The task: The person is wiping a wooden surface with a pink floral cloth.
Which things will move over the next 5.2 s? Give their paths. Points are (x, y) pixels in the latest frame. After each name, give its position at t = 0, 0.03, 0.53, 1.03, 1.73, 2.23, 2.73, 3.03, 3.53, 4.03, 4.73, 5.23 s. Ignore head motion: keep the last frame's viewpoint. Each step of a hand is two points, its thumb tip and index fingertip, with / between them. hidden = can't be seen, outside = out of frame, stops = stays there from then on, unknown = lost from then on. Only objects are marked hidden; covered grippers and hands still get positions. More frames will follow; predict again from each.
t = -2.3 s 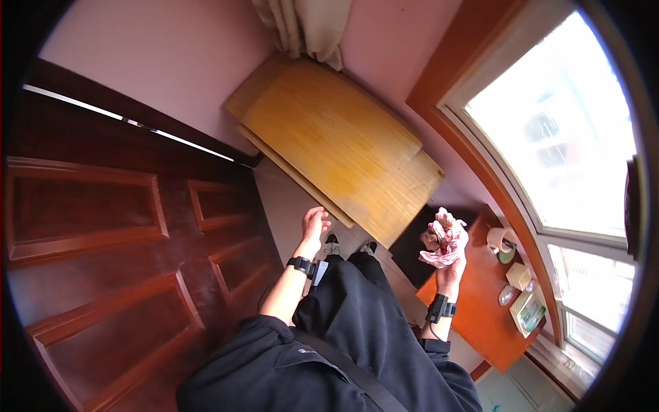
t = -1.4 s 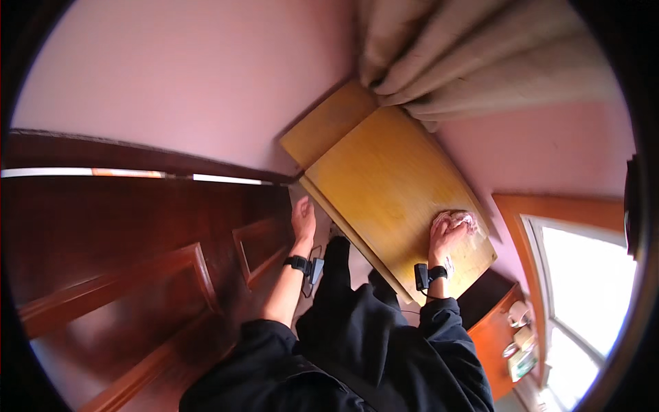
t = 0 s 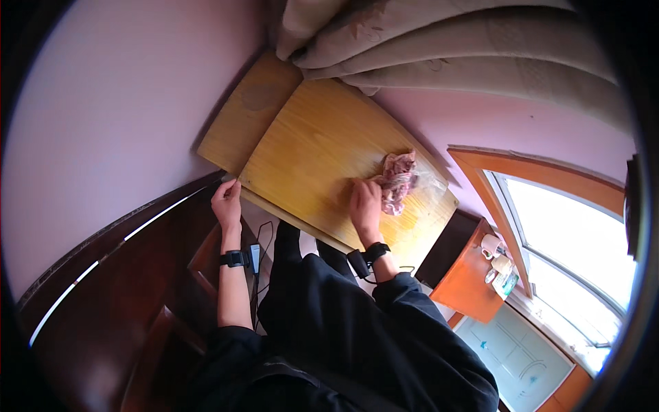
pink floral cloth: (397, 180) (397, 180) (414, 191) (418, 203) (424, 202) (404, 203) (373, 131) (292, 156) (432, 189) (427, 176) (400, 218) (419, 216)
left hand: (237, 182)/(236, 180) (237, 182)/(235, 180) (234, 182)/(233, 180) (233, 179)/(231, 176) (232, 180)/(230, 177) (231, 182)/(230, 179) (239, 184)/(237, 182) (236, 183)/(234, 180) (229, 178)/(228, 172) (220, 178)/(218, 173) stops
right hand: (358, 192)/(355, 183) (357, 192)/(354, 184) (424, 206)/(431, 202) (426, 207)/(433, 203) (430, 224)/(431, 224) (407, 209)/(418, 207) (363, 124)/(371, 118) (284, 177)/(291, 163) (436, 188)/(445, 187) (423, 173)/(434, 175) (391, 219)/(402, 214) (410, 219)/(418, 216)

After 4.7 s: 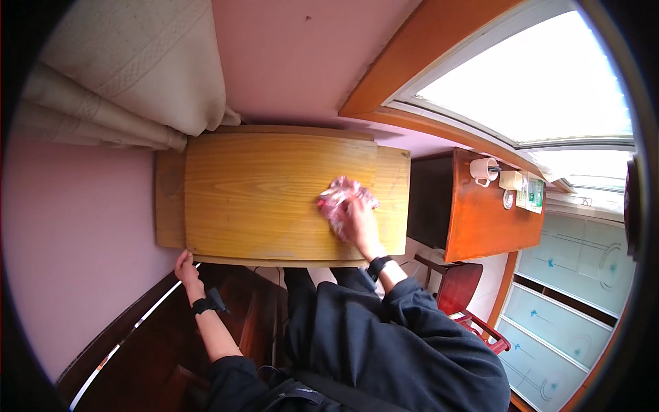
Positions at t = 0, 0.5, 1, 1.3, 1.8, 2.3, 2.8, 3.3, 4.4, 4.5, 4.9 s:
pink floral cloth: (345, 204) (366, 190) (370, 235) (342, 249) (360, 235) (364, 213) (370, 175) (357, 251) (341, 228) (338, 227) (300, 218)
right hand: (341, 210)/(348, 199) (361, 198)/(369, 190) (366, 241)/(375, 234) (336, 256)/(343, 250) (360, 234)/(367, 230) (366, 218)/(373, 210) (372, 168)/(379, 166) (356, 255)/(364, 252) (330, 241)/(334, 234) (329, 239)/(333, 232) (286, 239)/(283, 230)

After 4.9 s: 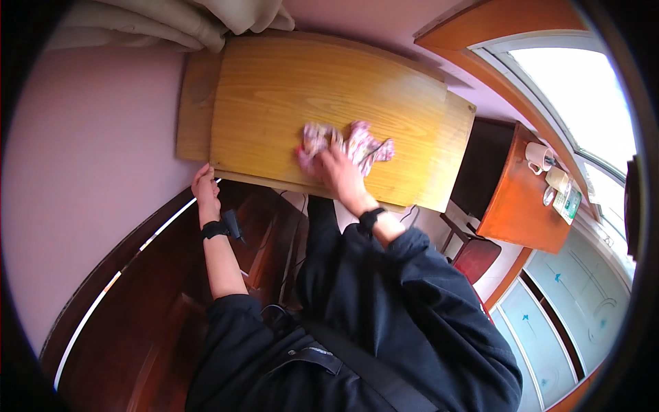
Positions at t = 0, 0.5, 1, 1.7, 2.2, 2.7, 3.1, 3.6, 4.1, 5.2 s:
pink floral cloth: (343, 147) (395, 178) (340, 177) (313, 170) (407, 195) (348, 177) (246, 151) (256, 155) (384, 169) (343, 136)
left hand: (211, 168)/(209, 163) (212, 166)/(209, 163) (210, 169)/(207, 165) (212, 167)/(210, 163) (208, 166)/(205, 162) (216, 167)/(213, 163) (224, 168)/(224, 163) (224, 173)/(226, 163) (222, 174)/(224, 165) (225, 164)/(223, 161)
right hand: (322, 167)/(321, 157) (380, 185)/(384, 177) (343, 198)/(345, 188) (293, 177)/(291, 168) (401, 203)/(407, 200) (333, 183)/(334, 174) (226, 164)/(225, 156) (253, 166)/(254, 159) (380, 172)/(387, 166) (340, 141)/(345, 135)

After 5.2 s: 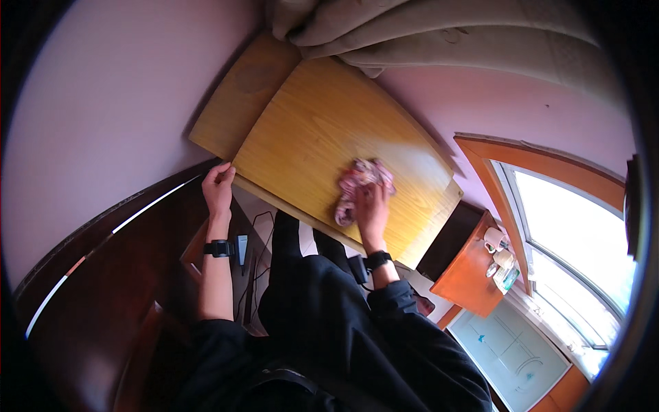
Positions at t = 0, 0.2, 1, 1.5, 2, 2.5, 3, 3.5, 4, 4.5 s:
pink floral cloth: (364, 187) (401, 212) (352, 92) (343, 93) (421, 166) (366, 192) (301, 107) (366, 171) (414, 191) (309, 96)
right hand: (360, 191)/(365, 187) (404, 212)/(411, 211) (340, 64)/(352, 60) (344, 76)/(354, 74) (433, 160)/(439, 161) (363, 188)/(371, 183) (287, 94)/(295, 89) (377, 166)/(383, 163) (420, 177)/(430, 171) (286, 87)/(289, 77)

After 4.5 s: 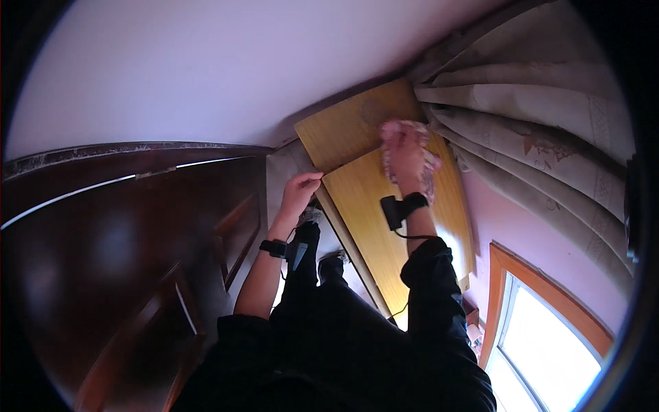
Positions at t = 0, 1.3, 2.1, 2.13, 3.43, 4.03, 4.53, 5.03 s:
pink floral cloth: (408, 154) (400, 302) (386, 306) (386, 306) (456, 277) (415, 303) (455, 279) (413, 306)
left hand: (319, 181)/(321, 174) (306, 167)/(302, 152) (307, 148)/(301, 149) (307, 148)/(300, 149) (365, 263)/(367, 237) (364, 266)/(367, 239) (367, 266)/(372, 240) (365, 265)/(373, 239)
right hand: (395, 136)/(401, 129) (395, 303)/(401, 303) (391, 306)/(393, 298) (390, 305)/(393, 298) (451, 273)/(456, 271) (416, 299)/(421, 296) (455, 277)/(459, 275) (408, 304)/(414, 301)

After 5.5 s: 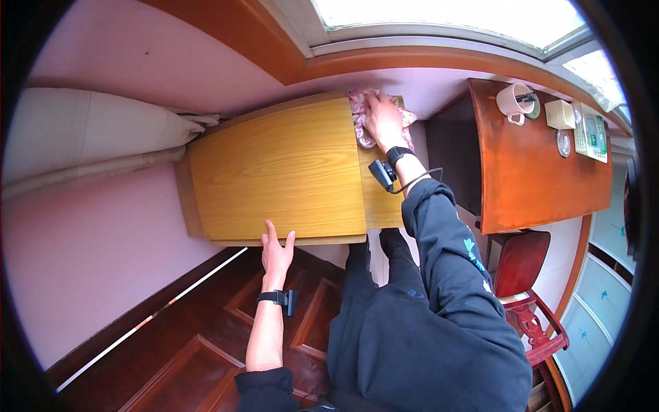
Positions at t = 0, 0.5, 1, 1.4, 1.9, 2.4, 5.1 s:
pink floral cloth: (378, 117) (388, 187) (380, 122) (387, 191) (389, 110) (391, 149) (381, 139)
left hand: (293, 234)/(266, 221) (299, 227)/(262, 222) (300, 230)/(262, 225) (300, 231)/(262, 226) (299, 228)/(261, 222) (302, 229)/(262, 224) (305, 228)/(265, 222)
right hand: (372, 110)/(369, 99) (383, 182)/(384, 172) (365, 121)/(359, 115) (383, 190)/(380, 183) (396, 112)/(399, 105) (401, 143)/(401, 133) (378, 154)/(377, 142)

